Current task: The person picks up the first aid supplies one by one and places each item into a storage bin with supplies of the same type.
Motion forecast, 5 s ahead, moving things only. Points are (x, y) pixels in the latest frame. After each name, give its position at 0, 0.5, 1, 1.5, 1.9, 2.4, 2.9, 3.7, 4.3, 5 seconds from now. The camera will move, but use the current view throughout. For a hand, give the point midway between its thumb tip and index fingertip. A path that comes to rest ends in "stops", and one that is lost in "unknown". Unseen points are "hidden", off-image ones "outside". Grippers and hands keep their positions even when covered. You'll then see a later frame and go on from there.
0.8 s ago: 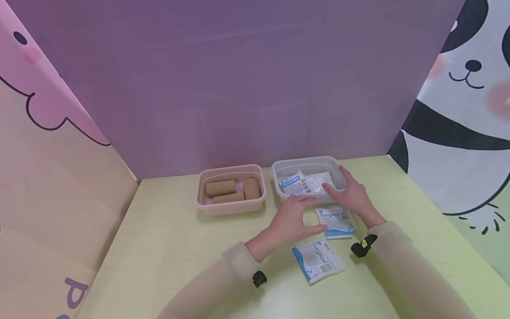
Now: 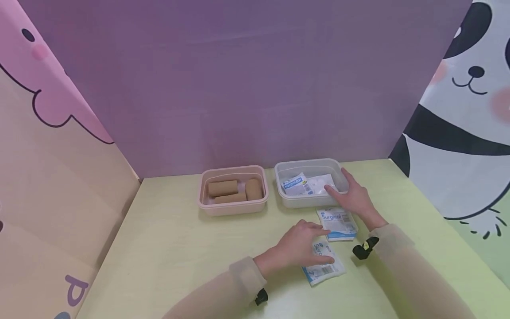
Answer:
white and blue surgical pad packet: (321, 263) (321, 263) (321, 263) (324, 264) (322, 261) (320, 247) (319, 229) (310, 195) (309, 183) (305, 175)
left hand: (339, 243) (342, 251) (342, 257) (341, 265) (336, 261) (333, 248) (332, 230) (324, 199) (320, 187) (318, 177)

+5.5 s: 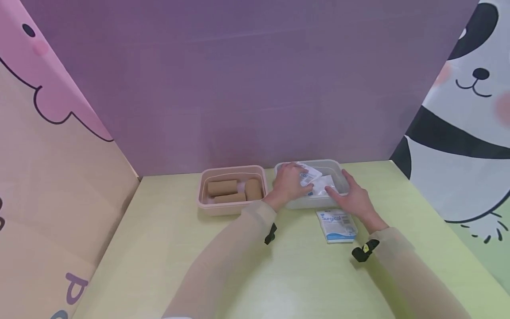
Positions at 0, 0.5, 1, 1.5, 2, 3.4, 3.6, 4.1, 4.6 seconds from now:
white and blue surgical pad packet: (306, 175) (304, 178) (302, 185) (302, 185) (302, 185) (302, 185) (302, 185) (302, 185) hidden
white and blue surgical pad packet: (337, 226) (337, 226) (337, 226) (337, 226) (337, 226) (333, 237) (333, 237) (329, 224) (314, 183)
left hand: (318, 177) (317, 177) (324, 180) (341, 200) (347, 213) (340, 238) (339, 236) (336, 224) (322, 187)

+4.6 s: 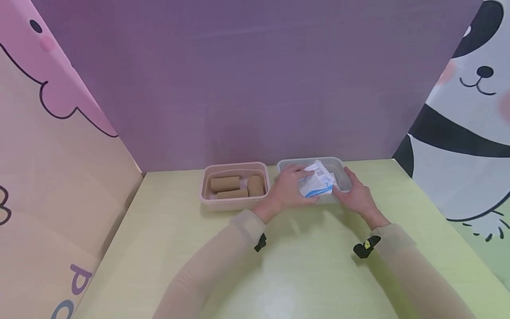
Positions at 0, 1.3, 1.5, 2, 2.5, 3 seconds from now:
white and blue surgical pad packet: (316, 180) (313, 169) (314, 168) (314, 169) (316, 171) (316, 180)
left hand: (324, 185) (322, 174) (321, 173) (322, 173) (325, 175) (326, 178)

